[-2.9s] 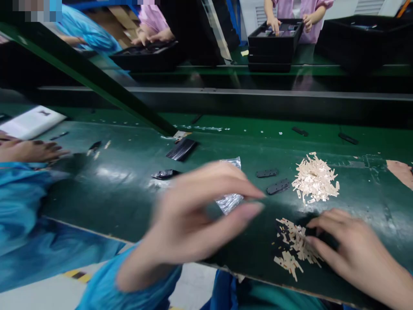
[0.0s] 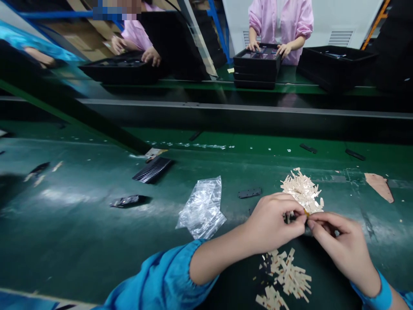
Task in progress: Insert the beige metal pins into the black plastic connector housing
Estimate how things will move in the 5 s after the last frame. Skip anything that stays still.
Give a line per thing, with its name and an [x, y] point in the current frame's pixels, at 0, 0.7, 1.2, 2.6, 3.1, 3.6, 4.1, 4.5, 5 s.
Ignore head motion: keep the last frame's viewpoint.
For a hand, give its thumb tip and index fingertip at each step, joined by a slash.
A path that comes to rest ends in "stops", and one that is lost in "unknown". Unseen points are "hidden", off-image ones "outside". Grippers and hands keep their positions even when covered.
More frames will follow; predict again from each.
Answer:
black plastic connector housing: [258, 210] [258, 210] [258, 210] [258, 210] [258, 210] [261, 209] [263, 207] [264, 206] [291, 213]
small beige and amber pin strip: [307, 215] [304, 215] [313, 213] [313, 219] [317, 223] [309, 225] [309, 225] [311, 219] [305, 222]
left hand: [302, 218]/[306, 223] [303, 220]/[302, 227] [309, 221]/[310, 211] [311, 229]/[312, 220] [324, 234]/[306, 233] [312, 230]/[302, 233] [306, 220]/[297, 220] [263, 211]/[260, 209] [290, 216]/[295, 201]
right hand: [310, 222]/[309, 227] [307, 221]/[316, 237] [319, 213]/[316, 224] [310, 222]/[312, 228] [312, 229]/[311, 235] [305, 232]/[307, 236] [306, 231]/[309, 237] [309, 222]/[310, 228] [305, 222]/[305, 227]

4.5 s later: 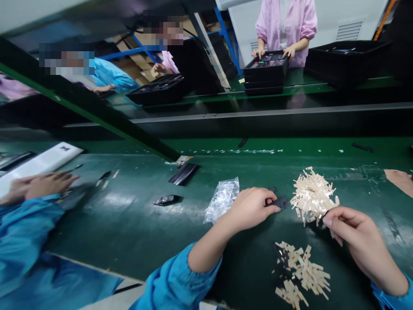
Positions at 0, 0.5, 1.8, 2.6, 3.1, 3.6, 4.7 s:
black plastic connector housing: [278, 203] [303, 208] [313, 218] [313, 219] stops
left hand: [277, 208]/[275, 207] [303, 211]/[308, 198] [309, 232]/[318, 205] [310, 234]/[319, 205] [310, 234]/[318, 205] [311, 232]/[317, 204] [314, 236]/[318, 207]
right hand: [322, 218]/[324, 225] [318, 218]/[320, 223] [317, 215]/[320, 223] [317, 218]/[322, 222] [315, 219]/[321, 223] [315, 219]/[321, 228] [315, 224]/[325, 231]

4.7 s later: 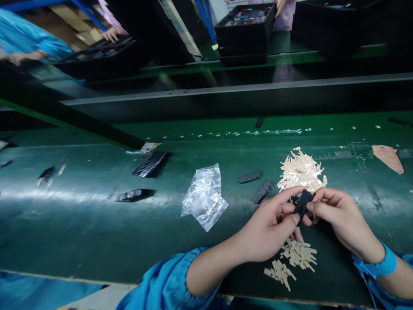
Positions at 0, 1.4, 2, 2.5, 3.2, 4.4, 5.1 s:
black plastic connector housing: [302, 206] [302, 207] [303, 214] [306, 212] [313, 166] hidden hidden
small beige and amber pin strip: hidden hidden hidden hidden hidden [302, 221] [306, 202]
left hand: [301, 220]/[306, 189] [301, 215]/[307, 189] [296, 217]/[313, 197] [298, 217]/[305, 217] [275, 187]/[277, 169] [303, 214]/[298, 218] [298, 200]/[307, 203]
right hand: [303, 208]/[313, 213] [309, 198]/[310, 213] [307, 218]/[314, 212] [318, 202]/[323, 207] [312, 172]/[314, 168] [304, 232]/[307, 238] [308, 207]/[306, 206]

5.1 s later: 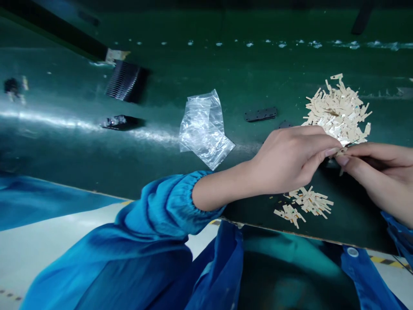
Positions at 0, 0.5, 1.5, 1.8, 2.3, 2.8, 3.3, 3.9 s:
left hand: [333, 149]/[340, 156] [334, 157]/[334, 163] [321, 150]/[322, 152] [330, 157]/[329, 162] [340, 164]/[339, 169] [332, 159]/[336, 163] [328, 163]/[335, 168] [332, 165]/[339, 169]
right hand: [339, 160]/[337, 158] [341, 160]/[340, 162] [339, 165]/[339, 168] [346, 164]/[349, 174] [348, 165]/[349, 177] [342, 163]/[340, 163] [342, 164]/[338, 166] [349, 157]/[345, 160]

